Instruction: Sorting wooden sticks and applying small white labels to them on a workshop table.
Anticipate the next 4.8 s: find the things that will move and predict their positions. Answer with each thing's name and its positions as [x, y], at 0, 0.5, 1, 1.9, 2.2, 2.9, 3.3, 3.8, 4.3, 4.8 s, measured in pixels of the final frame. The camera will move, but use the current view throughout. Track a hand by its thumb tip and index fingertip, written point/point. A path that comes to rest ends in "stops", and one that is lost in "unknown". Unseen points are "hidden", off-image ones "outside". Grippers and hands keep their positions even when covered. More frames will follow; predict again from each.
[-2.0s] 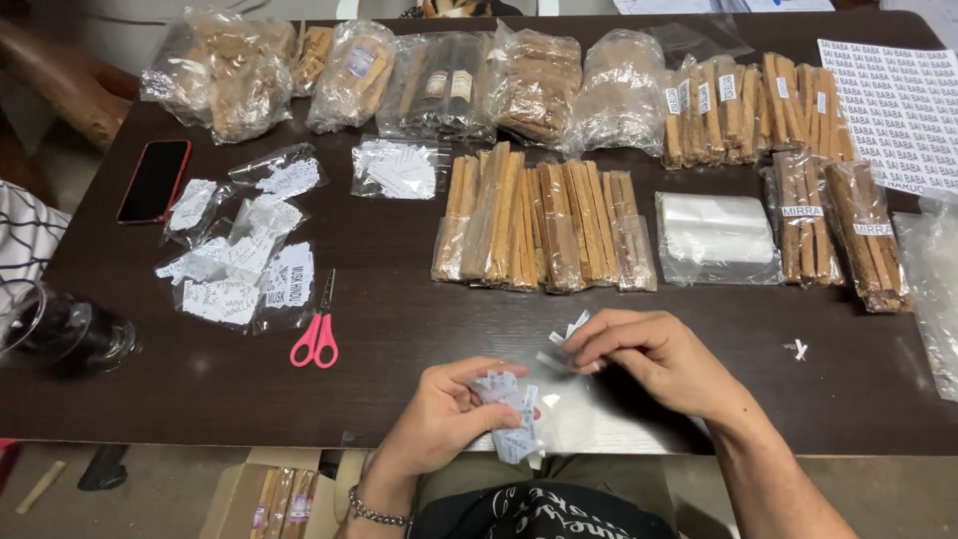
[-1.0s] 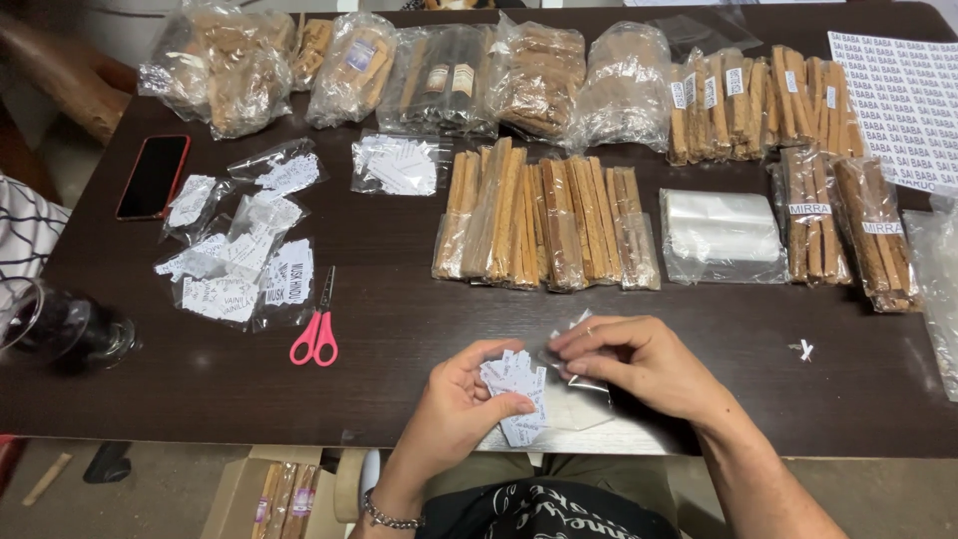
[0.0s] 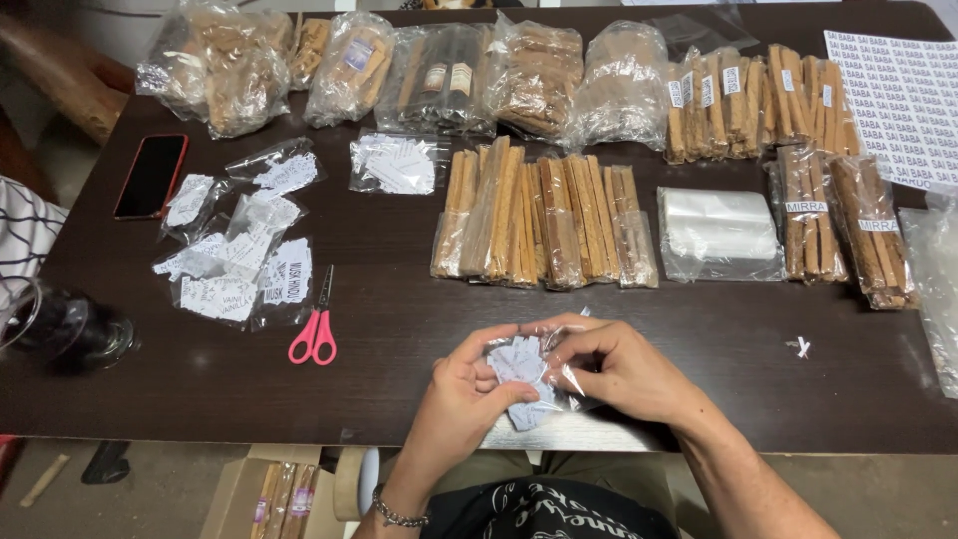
clear bag of white labels: [522, 374] [518, 377] [516, 374] [480, 360] [441, 354] [440, 353] [487, 360] [386, 279] [344, 245] [344, 245]
small bunch of white paper labels: hidden hidden hidden [577, 324] [562, 347] stops
clear packet of wooden sticks: [454, 214] [454, 214] [454, 214] [454, 214] [454, 214] [454, 214] [454, 214] [454, 214] [453, 207] [432, 199]
left hand: [535, 392]/[522, 336] [530, 379]/[510, 326] [529, 379]/[507, 328] [482, 368]/[460, 328] [444, 358]/[408, 320] [437, 352]/[417, 331] [487, 378]/[457, 340] [358, 252]/[340, 242] [476, 209]/[440, 178] [455, 188]/[440, 191]
right hand: [548, 376]/[545, 380] [548, 353]/[547, 363] [541, 361]/[535, 368] [596, 310]/[588, 316] [617, 303]/[617, 266] unknown

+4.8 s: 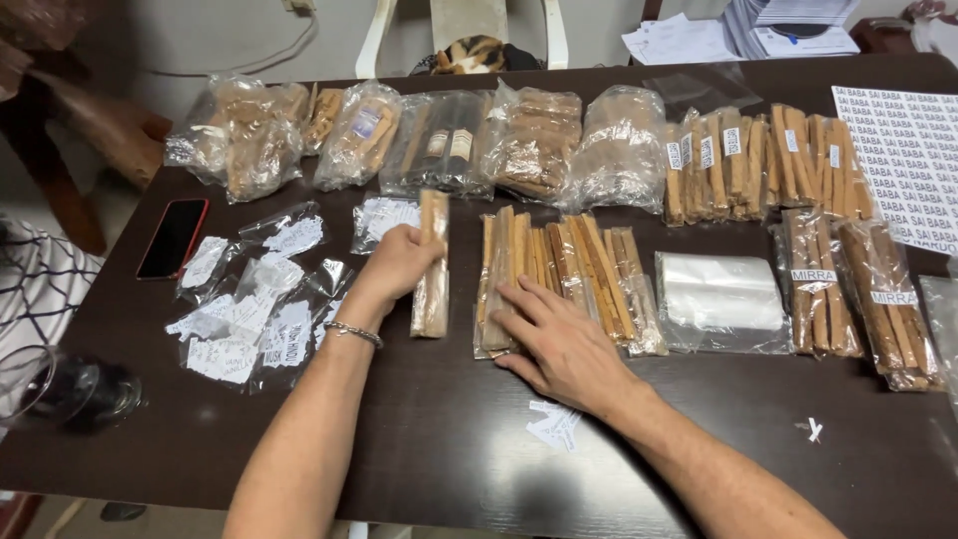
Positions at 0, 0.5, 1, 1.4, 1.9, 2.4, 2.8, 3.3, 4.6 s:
clear packet of wooden sticks: [431, 265] [466, 265] [413, 264] [397, 275] stops
clear packet of wooden sticks: [497, 279] [490, 276] [429, 282] stops
clear packet of wooden sticks: [519, 262] [519, 262] [519, 262] [477, 287] [454, 276] stops
clear packet of wooden sticks: [539, 258] [539, 258] [539, 258] [539, 258] [539, 258] [539, 258] [539, 258] [553, 283] [509, 277]
clear packet of darker wooden sticks: [569, 273] [569, 273] [569, 273] [569, 273] [568, 281] [587, 278] [585, 281] [589, 282] [566, 280]
left hand: [452, 255]/[440, 256] [522, 256]/[471, 231] [443, 268]/[410, 236] [525, 271]/[490, 242] [533, 271]/[515, 243] [533, 293]/[519, 273] [536, 273]/[521, 240] [541, 279]/[518, 232] [612, 285]/[565, 251]
right hand: [495, 364]/[491, 316] [504, 366]/[502, 306] [504, 363]/[502, 324] [505, 368]/[494, 323] [559, 302]/[560, 287] [580, 294]/[579, 283] [580, 290]/[578, 282] [587, 285]/[585, 281] [633, 244]/[625, 212]

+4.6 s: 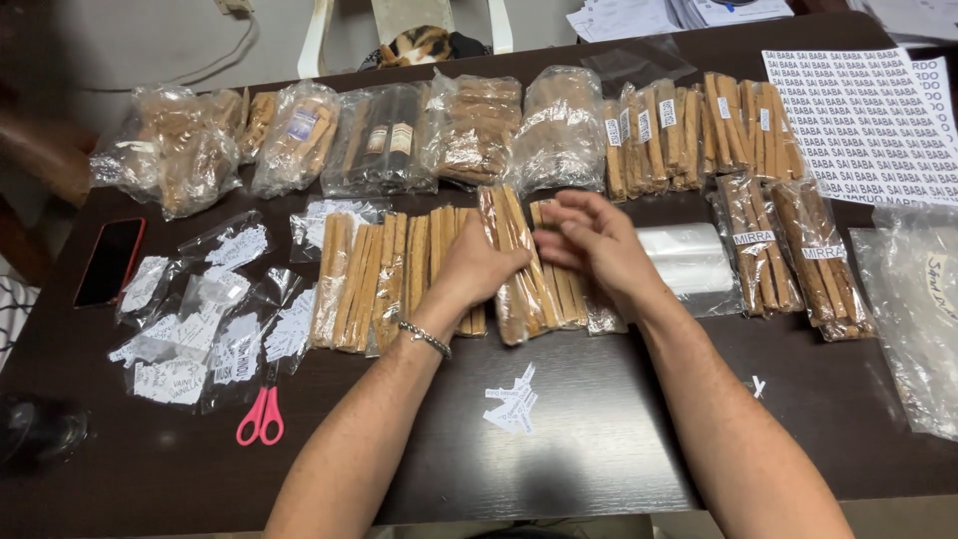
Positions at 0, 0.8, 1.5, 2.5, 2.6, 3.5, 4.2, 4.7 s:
clear packet of wooden sticks: [329, 280] [341, 278] [419, 258] stops
clear packet of wooden sticks: [359, 287] [371, 286] [445, 264] stops
clear packet of wooden sticks: [391, 281] [397, 285] [462, 270] [471, 268] stops
clear packet of darker wooden sticks: [509, 266] [485, 281] [500, 273] [505, 267] stops
clear packet of wooden sticks: [539, 259] [506, 272] [530, 259] stops
left hand: [546, 268]/[504, 238] [413, 315]/[361, 268] [470, 293]/[424, 242] [257, 470]/[265, 387] [195, 535]/[215, 447] outside/[320, 528] outside outside
right hand: [568, 225]/[560, 194] [509, 293]/[539, 242] [508, 295]/[531, 245] [512, 369]/[501, 293] [501, 367]/[488, 286] outside outside outside

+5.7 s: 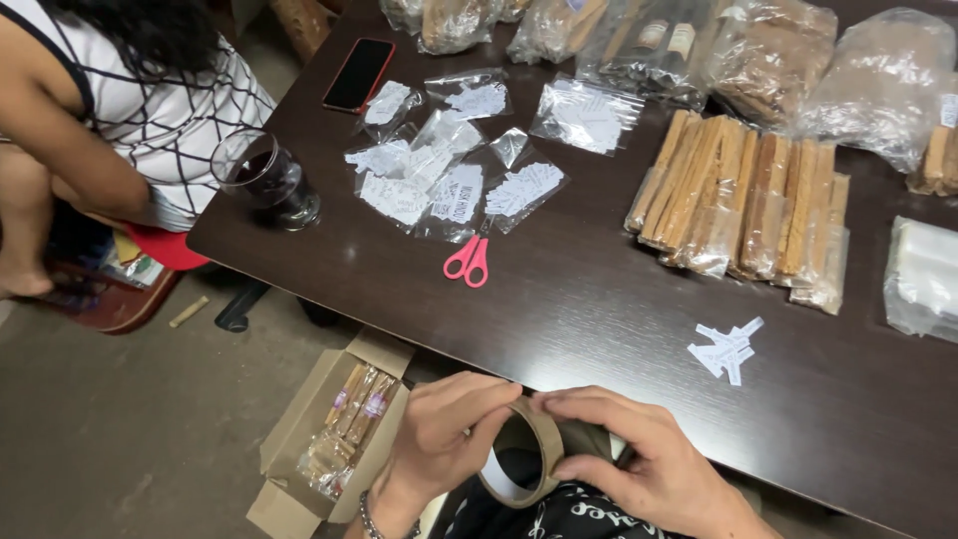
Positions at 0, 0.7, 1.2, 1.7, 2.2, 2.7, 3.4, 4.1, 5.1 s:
roll of clear tape: [518, 452] [561, 449] [598, 445] [644, 346] [687, 297] [700, 283] [706, 281] [707, 282] [885, 379]
left hand: [502, 398]/[515, 395] [534, 393]/[546, 396] [570, 414]/[583, 410] [660, 401]/[641, 317] [681, 296]/[679, 295] [681, 255]/[699, 256] [716, 273]/[692, 295] [721, 314]/[682, 276] [730, 409]/[749, 386]
right hand: [556, 467]/[542, 408] [608, 487]/[601, 414] [630, 488]/[652, 461] [707, 372]/[670, 288] [658, 336]/[668, 241] [668, 329]/[675, 235] [675, 324]/[676, 235] [696, 326]/[694, 237] outside

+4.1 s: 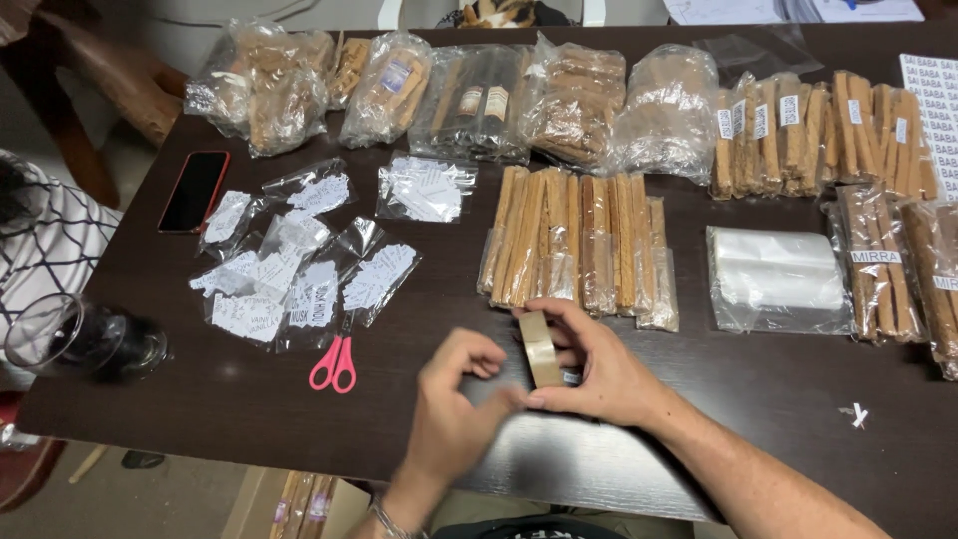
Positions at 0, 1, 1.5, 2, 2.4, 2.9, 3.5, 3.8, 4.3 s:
small bunch of white paper labels: hidden [590, 408] [603, 347] stops
roll of clear tape: [540, 350] [707, 409] [677, 477] [679, 514] [658, 503] [552, 473] [326, 431] [323, 411] [300, 416]
left hand: [533, 402]/[509, 357] [589, 470]/[599, 443] outside/[676, 447] outside/[592, 431] outside/[651, 462] [518, 444]/[522, 424] [313, 408]/[316, 377] [317, 387]/[322, 370] [298, 381]/[297, 372]
right hand: [530, 405]/[521, 307] [763, 384]/[757, 379] [728, 450]/[719, 447] [737, 488]/[727, 498] [710, 482]/[704, 488] [729, 471]/[717, 479] [837, 471]/[834, 488] [824, 466]/[828, 483] [812, 463]/[850, 435]

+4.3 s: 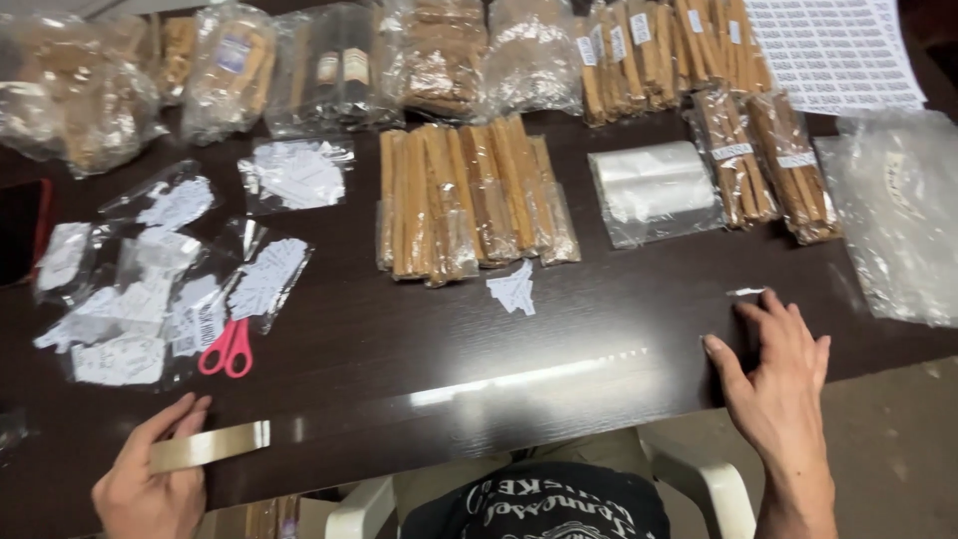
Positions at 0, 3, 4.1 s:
clear bag of white labels: [266, 277] [266, 277] [216, 253]
left hand: [196, 410]/[193, 401] [150, 465]/[153, 421] [131, 456]/[130, 412]
right hand: [713, 343]/[739, 311] [629, 319]/[608, 316] [200, 325]/[181, 322]

